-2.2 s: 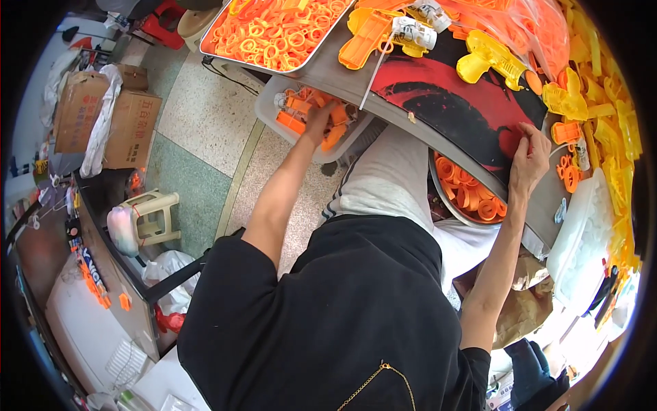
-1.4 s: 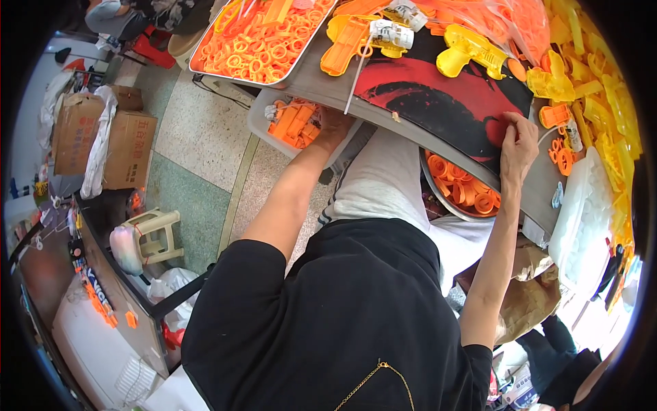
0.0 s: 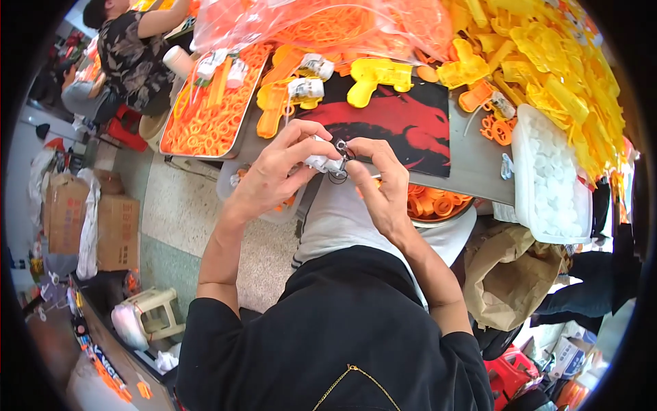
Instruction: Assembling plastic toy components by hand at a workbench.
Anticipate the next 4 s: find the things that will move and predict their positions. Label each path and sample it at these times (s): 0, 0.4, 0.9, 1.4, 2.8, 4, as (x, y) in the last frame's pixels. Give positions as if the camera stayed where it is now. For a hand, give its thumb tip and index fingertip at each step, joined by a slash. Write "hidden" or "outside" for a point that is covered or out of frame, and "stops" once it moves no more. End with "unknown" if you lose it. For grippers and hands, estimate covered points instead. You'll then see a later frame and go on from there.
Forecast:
yellow toy gun shell half: (378, 76) (378, 76) (380, 81) (395, 101) (394, 97) (402, 97)
white motor unit with wired orange battery holder: (324, 164) (370, 154) (502, 149) (425, 138) (408, 126) (417, 111)
left hand: (316, 169)/(334, 159) (351, 175)/(372, 161) (357, 75)/(354, 61) (389, 98)/(383, 84) (392, 105)/(388, 101) (375, 90)/(371, 88)
right hand: (350, 161)/(345, 151) (399, 147)/(392, 147) (513, 113)/(503, 115) (411, 108)/(411, 113) (423, 114)/(435, 104) (388, 130)/(380, 110)

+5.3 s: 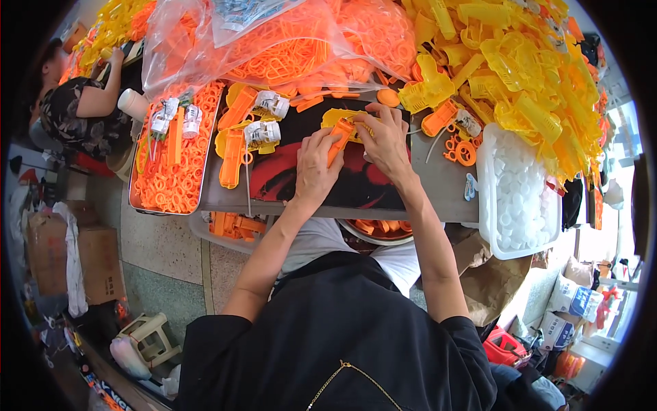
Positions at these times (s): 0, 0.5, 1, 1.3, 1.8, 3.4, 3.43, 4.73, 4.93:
yellow toy gun shell half: (351, 123) (343, 118) (354, 126) (355, 123) (351, 123) (362, 136) (360, 136) (359, 140) (356, 143)
white motor unit with wired orange battery holder: (370, 152) (375, 154) (371, 153) (371, 154) (367, 153) (374, 139) (374, 138) (351, 123) (353, 122)
left hand: (340, 153)/(337, 136) (340, 154)/(338, 137) (337, 145)/(335, 130) (343, 142)/(339, 126) (342, 147)/(343, 133) (351, 148)/(355, 140) (351, 148)/(354, 140) (349, 137)/(351, 110) (351, 136)/(354, 110)
right hand: (360, 129)/(359, 120) (358, 124)/(353, 118) (369, 128)/(366, 117) (365, 131)/(361, 123) (361, 131)/(359, 122) (377, 120)/(380, 124) (382, 119)/(381, 132) (361, 160)/(364, 158) (360, 138)/(364, 132)

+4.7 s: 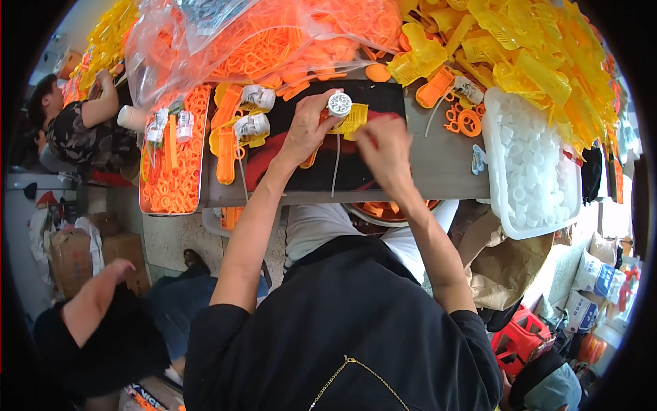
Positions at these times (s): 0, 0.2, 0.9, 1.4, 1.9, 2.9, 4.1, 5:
white motor unit with wired orange battery holder: (339, 105) (340, 104) (344, 104) (344, 104) (342, 103) (347, 105) (350, 111) (363, 115)
right hand: (353, 142)/(357, 139) (351, 119)/(356, 113) (346, 118)/(351, 116) (346, 122)/(348, 112) (343, 132)/(343, 115) (349, 139)/(357, 93) (339, 139)/(356, 89) (454, 133)/(458, 127)

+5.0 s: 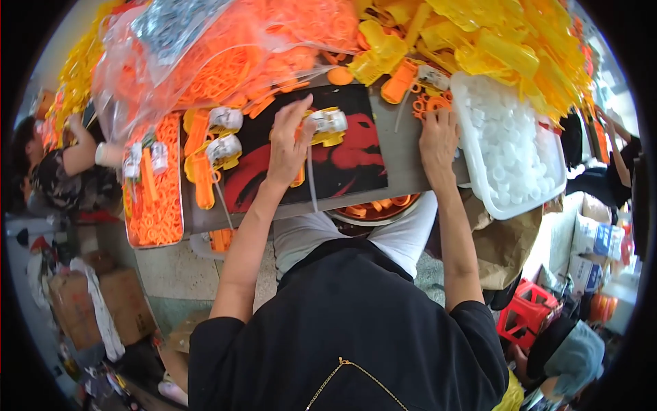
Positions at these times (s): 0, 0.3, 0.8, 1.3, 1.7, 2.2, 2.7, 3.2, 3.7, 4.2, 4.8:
yellow toy gun shell half: (323, 134) (316, 134) (316, 134) (310, 129) (320, 133) (311, 133) (291, 124) (314, 137) (321, 139) (287, 124) (302, 126)
white motor unit with wired orange battery holder: (327, 121) (322, 122) (322, 123) (324, 121) (329, 121) (314, 124) (312, 125) (321, 124) (324, 126) (311, 123) (313, 120)
small orange ring trigger: (435, 105) (366, 136) (336, 159) (312, 152) (309, 152) (307, 151) (305, 151) (303, 151) (286, 161) (269, 172) (304, 151)
left hand: (309, 124)/(305, 103) (310, 144)/(295, 138) (303, 138)/(296, 133) (308, 136)/(297, 129) (309, 137)/(297, 126) (310, 132)/(303, 128) (315, 145)/(312, 136) (309, 124)/(307, 120) (312, 124)/(314, 119) (314, 142)/(309, 131) (302, 136)/(314, 123)
right hand: (423, 123)/(426, 116) (374, 144)/(378, 140) (344, 169)/(341, 159) (320, 157)/(314, 143) (321, 171)/(314, 148) (326, 135)/(320, 112) (325, 133)/(318, 113) (328, 135)/(328, 115) (330, 136)/(326, 117) (326, 134)/(322, 122) (325, 136)/(322, 122)

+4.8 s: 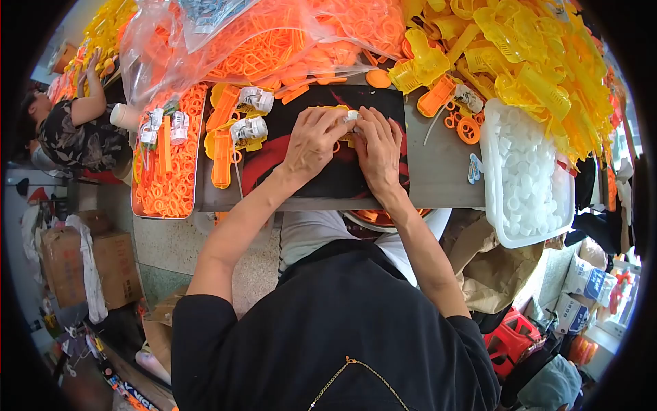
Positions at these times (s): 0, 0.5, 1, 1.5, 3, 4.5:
yellow toy gun shell half: (339, 121) (342, 119) (360, 112) (394, 70) (400, 78) (400, 78)
white motor unit with wired orange battery holder: (351, 118) (357, 115) (381, 111) (426, 77) (420, 76) (420, 76)
small orange ring trigger: (336, 147) hidden hidden hidden (406, 93) (406, 93)
yellow toy gun shell half: (419, 64) (419, 64) (439, 51) (445, 139) (317, 116) (317, 116)
white motor unit with wired orange battery holder: (151, 127) (151, 127) (151, 127) (151, 127) (127, 110) outside
white motor unit with wired orange battery holder: (180, 127) (180, 127) (180, 127) (180, 127) (180, 127) outside
left hand: (337, 132)/(352, 121) (343, 142)/(351, 115) (365, 135)/(375, 109) (415, 92)/(420, 67) (137, 107)/(137, 107) outside
right hand: (359, 137)/(359, 122) (390, 115)/(401, 108) (445, 71)/(459, 71) (465, 137)/(458, 122) (367, 135)/(373, 120) outside

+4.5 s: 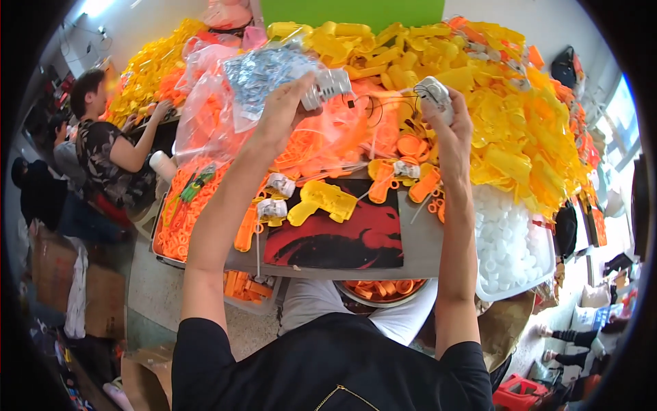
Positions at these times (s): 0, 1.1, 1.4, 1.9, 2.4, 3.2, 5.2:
yellow toy gun shell half: (323, 201) (323, 201) (323, 201) (323, 201) (323, 201) (323, 201) (334, 212)
white motor unit with wired orange battery holder: (434, 99) (458, 152) (435, 156) (367, 195) (377, 193) (411, 225) (349, 240)
white motor unit with wired orange battery holder: (328, 86) (345, 87) (345, 87) (345, 87) (345, 87) (345, 87) hidden
left hand: (313, 75)/(324, 92) (415, 142)/(421, 131) (407, 158)/(412, 150) (358, 162)/(354, 160) (354, 197)/(356, 199) (325, 179)/(326, 165) (332, 222)/(330, 217)
right hand: (416, 106)/(418, 91) (466, 154)/(455, 138) (447, 160)/(429, 146) (382, 192)/(370, 185) (394, 191)/(378, 178) (414, 183)/(402, 186) (373, 221)/(377, 208)

